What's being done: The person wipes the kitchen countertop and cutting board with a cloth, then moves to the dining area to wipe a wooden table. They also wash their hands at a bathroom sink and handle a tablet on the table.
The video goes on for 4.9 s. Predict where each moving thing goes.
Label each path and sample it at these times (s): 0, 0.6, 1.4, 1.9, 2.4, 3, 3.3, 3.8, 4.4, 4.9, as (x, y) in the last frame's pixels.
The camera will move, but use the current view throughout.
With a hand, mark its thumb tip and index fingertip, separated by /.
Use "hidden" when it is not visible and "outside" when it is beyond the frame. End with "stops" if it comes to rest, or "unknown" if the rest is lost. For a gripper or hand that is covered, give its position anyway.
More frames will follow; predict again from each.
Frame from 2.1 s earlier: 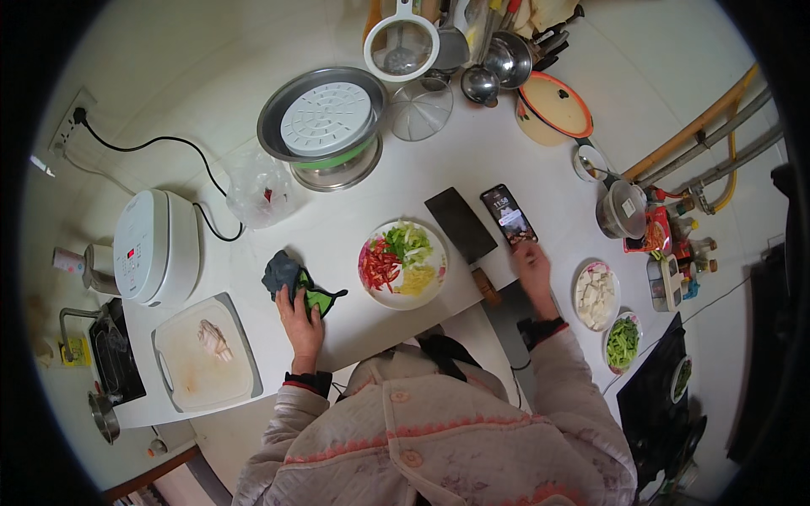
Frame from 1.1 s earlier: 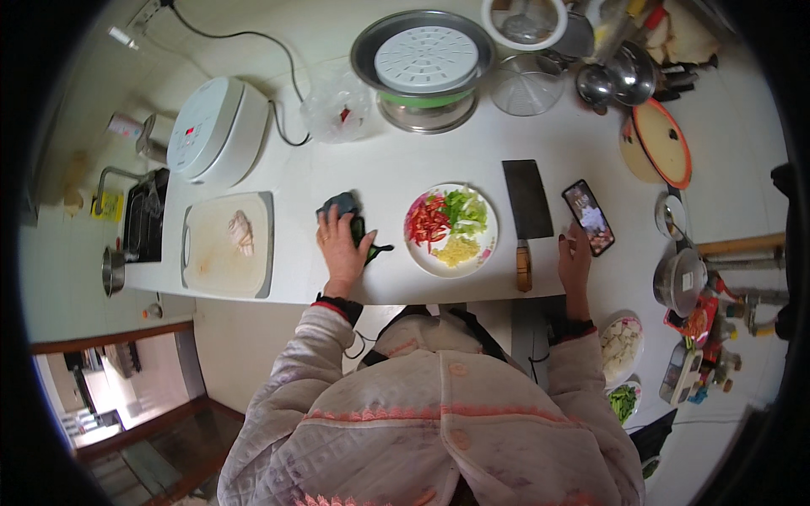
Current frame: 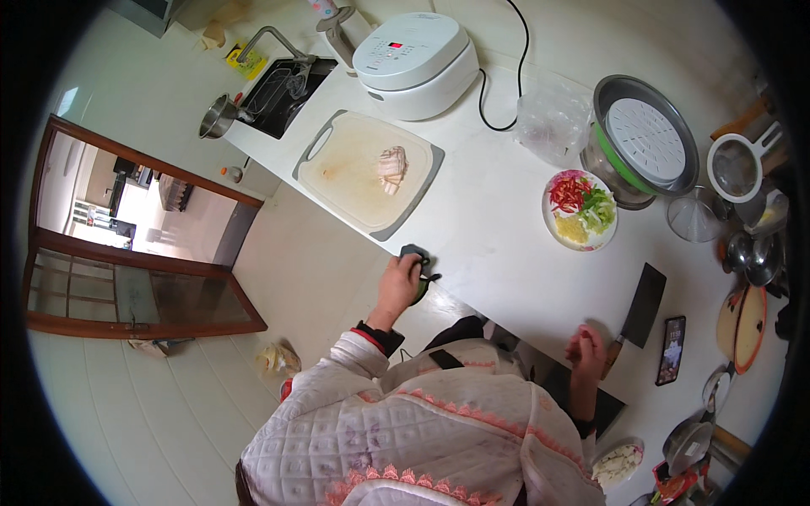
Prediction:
gray and green cloth: (416, 266) (537, 291) (532, 327) (538, 317) (444, 261) (450, 254) (404, 230) (344, 172) (350, 143) (360, 145)
cleaver with wooden handle: (640, 311) (635, 321) (653, 304) (655, 289) stops
left hand: (419, 267)/(418, 256) (531, 319)/(544, 302) (518, 348)/(531, 341) (532, 315)/(537, 293) (383, 244)/(394, 235) (300, 178)/(304, 176) (313, 164)/(313, 153) stops
right hand: (586, 335)/(581, 328) (598, 368)/(614, 358) (605, 368)/(614, 358) (508, 344)/(543, 307) (444, 273)/(454, 252) (453, 271)/(457, 251) (404, 237)/(412, 218) (340, 185)/(345, 166) (355, 151)/(354, 132) (356, 155)/(362, 137)

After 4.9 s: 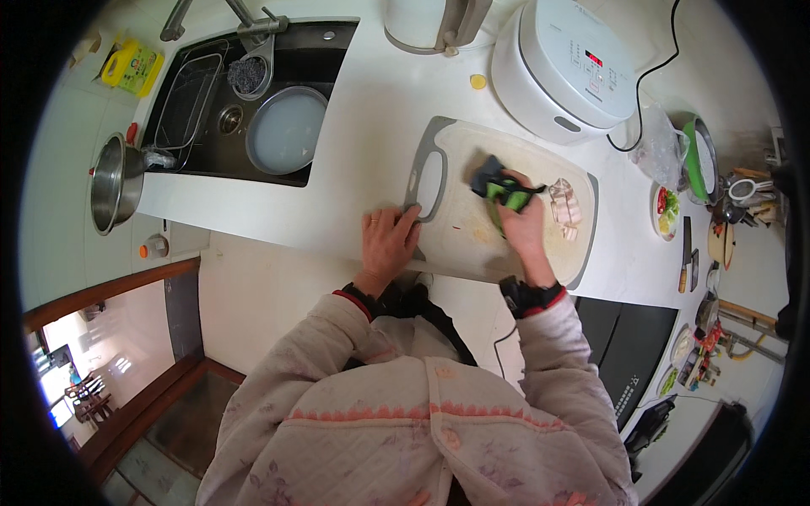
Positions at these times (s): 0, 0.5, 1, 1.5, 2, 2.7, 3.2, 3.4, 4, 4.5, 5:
gray and green cloth: (501, 188) (454, 207) (437, 210) (302, 174) (298, 176) (218, 202) (420, 109) (395, 73) (387, 158) (331, 192) (186, 180)
left hand: (416, 226)/(417, 210) (410, 237)/(409, 223) (290, 232)/(289, 226) (270, 223)/(268, 224) (264, 219)/(264, 220) (236, 263)/(229, 278) (234, 239)/(232, 241) (238, 239)/(236, 240) (294, 224)/(294, 189) (241, 218)/(236, 188) (157, 208)/(161, 197)
right hand: (498, 203)/(502, 177) (451, 217)/(460, 200) (427, 219)/(435, 198) (306, 186)/(307, 161) (303, 200)/(302, 182) (231, 205)/(217, 187) (393, 115)/(430, 93) (373, 81)/(393, 57) (382, 191)/(384, 158) (327, 226)/(323, 184) (186, 204)/(181, 181)

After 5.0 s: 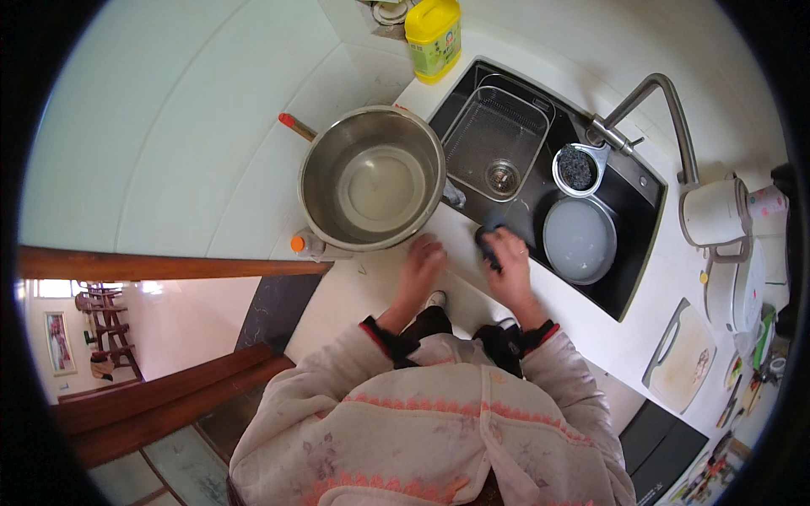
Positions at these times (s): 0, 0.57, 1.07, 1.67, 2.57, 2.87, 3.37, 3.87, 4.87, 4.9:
gray and green cloth: (490, 244) (506, 260) (418, 212) (584, 311) (657, 298) (650, 302) (651, 324) (694, 415) (717, 389) (717, 389)
stainless steel basin: (372, 177) (375, 156) (378, 129) (385, 129) stops
small piece of ginger: (704, 277) (704, 277) (704, 277) (704, 277) (703, 279) (709, 318) (711, 383) (681, 434) hidden hidden
clear plastic bag with chilies: (749, 332) (749, 332) (749, 332) (749, 332) (749, 332) (749, 332) (749, 332) (749, 332) (739, 356) (738, 360)
left hand: (438, 255)/(434, 237) (355, 208)/(363, 207) (344, 167)/(361, 167) (533, 311)/(541, 301) (644, 319)/(655, 297) (638, 318)/(652, 301) (661, 325)/(656, 318) (700, 415)/(698, 409) (726, 358)/(734, 353) (725, 363)/(733, 359)
right hand: (478, 269)/(483, 241) (502, 289)/(501, 266) (411, 257)/(414, 247) (565, 337)/(579, 320) (690, 289)/(697, 275) (684, 268)/(684, 264) (705, 377)/(706, 372) (681, 428)/(683, 418) (719, 407)/(721, 400) (722, 407)/(724, 400)

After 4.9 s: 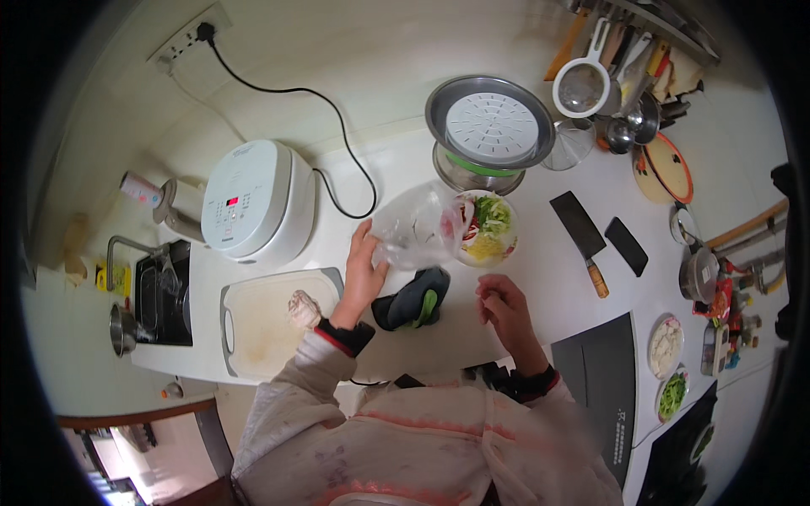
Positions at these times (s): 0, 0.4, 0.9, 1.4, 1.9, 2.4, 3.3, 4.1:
clear plastic bag with chilies: (418, 225) (404, 284) (380, 282) (370, 314) (474, 291) (570, 398) outside outside
left hand: (382, 261)/(382, 243) (390, 340)/(379, 339) (371, 325)/(346, 299) (362, 321)/(356, 302) (440, 311)/(440, 282) (544, 390)/(555, 382) outside outside
right hand: (485, 302)/(478, 288) (404, 297)/(401, 291) (403, 295)/(410, 268) (393, 342)/(386, 282) (466, 301)/(478, 277) (552, 407)/(573, 390) outside outside

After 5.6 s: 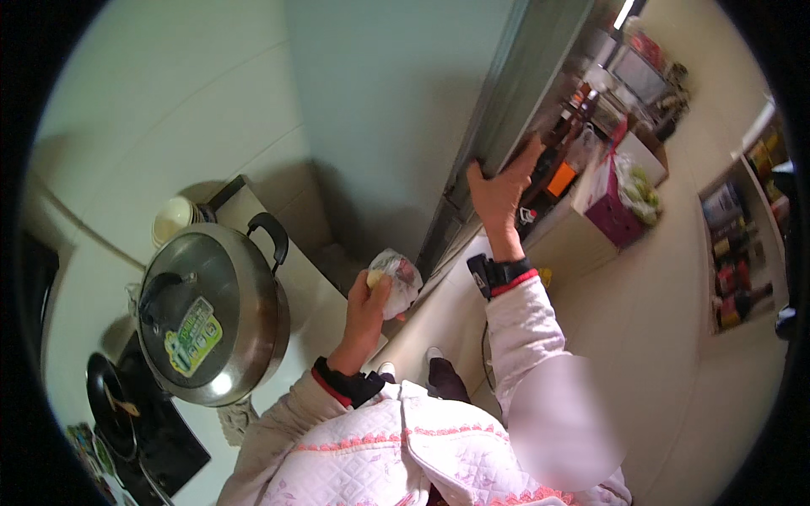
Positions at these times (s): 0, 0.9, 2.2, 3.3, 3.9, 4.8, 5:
small piece of ginger: (376, 277) (553, 165) hidden hidden hidden hidden hidden
clear plastic bag with chilies: (396, 281) (568, 163) hidden hidden hidden hidden hidden
refrigerator door: (532, 95) (669, 160) (606, 124) hidden hidden hidden hidden
beige dishcloth: (237, 420) (237, 420) (237, 420) (240, 401) (246, 494) (231, 475) (188, 479)
left hand: (386, 276)/(392, 272) (547, 170)/(547, 150) (453, 312)/(450, 305) outside outside outside outside
right hand: (475, 161)/(537, 137) (605, 268)/(628, 244) (549, 225)/(576, 189) (243, 406)/(226, 378) (246, 478)/(238, 486) (246, 473)/(233, 466) (215, 495)/(204, 489)

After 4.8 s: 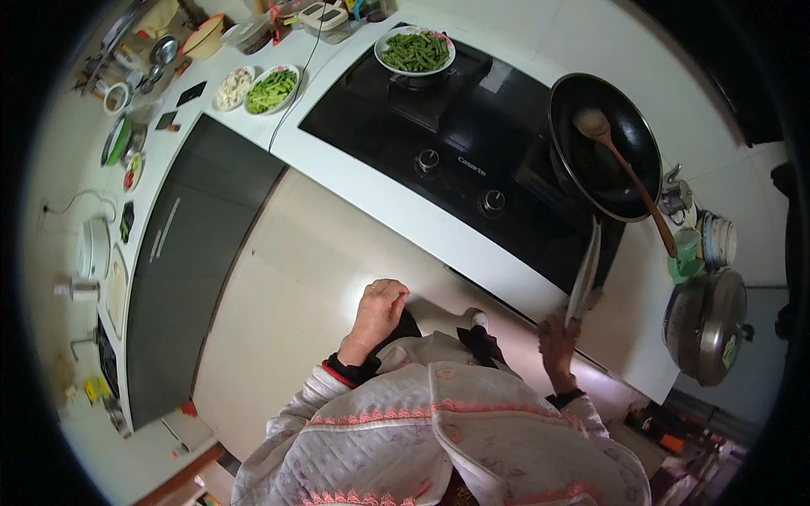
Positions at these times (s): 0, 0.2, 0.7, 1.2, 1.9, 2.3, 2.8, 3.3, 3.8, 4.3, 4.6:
beige dishcloth: (553, 324) (517, 260) (463, 222) (476, 166) (514, 86) (463, 128) (426, 180) (346, 109) (338, 92) (363, 63) (355, 52)
plate of cut green stalks: (271, 91) (271, 91) (271, 91) (271, 91) (271, 91) (271, 91) (271, 91) (271, 91) (281, 94) (298, 75) (298, 73)
left hand: (404, 296)/(404, 294) (373, 273)/(374, 270) (379, 172)/(381, 149) (364, 151)/(370, 123) (358, 151)/(368, 130) (360, 146)/(369, 125) (365, 143)/(374, 122) (308, 135)/(312, 132) (265, 115)/(270, 114) (283, 98)/(287, 96) (283, 97)/(287, 94)
right hand: (550, 334)/(552, 316) (491, 292)/(492, 274) (461, 255)/(463, 231) (464, 191)/(481, 174) (508, 100)/(518, 88) (459, 162)/(462, 144) (420, 227)/(420, 207) (351, 143)/(349, 128) (343, 98)/(348, 84) (355, 61)/(374, 58) (341, 52)/(365, 53)

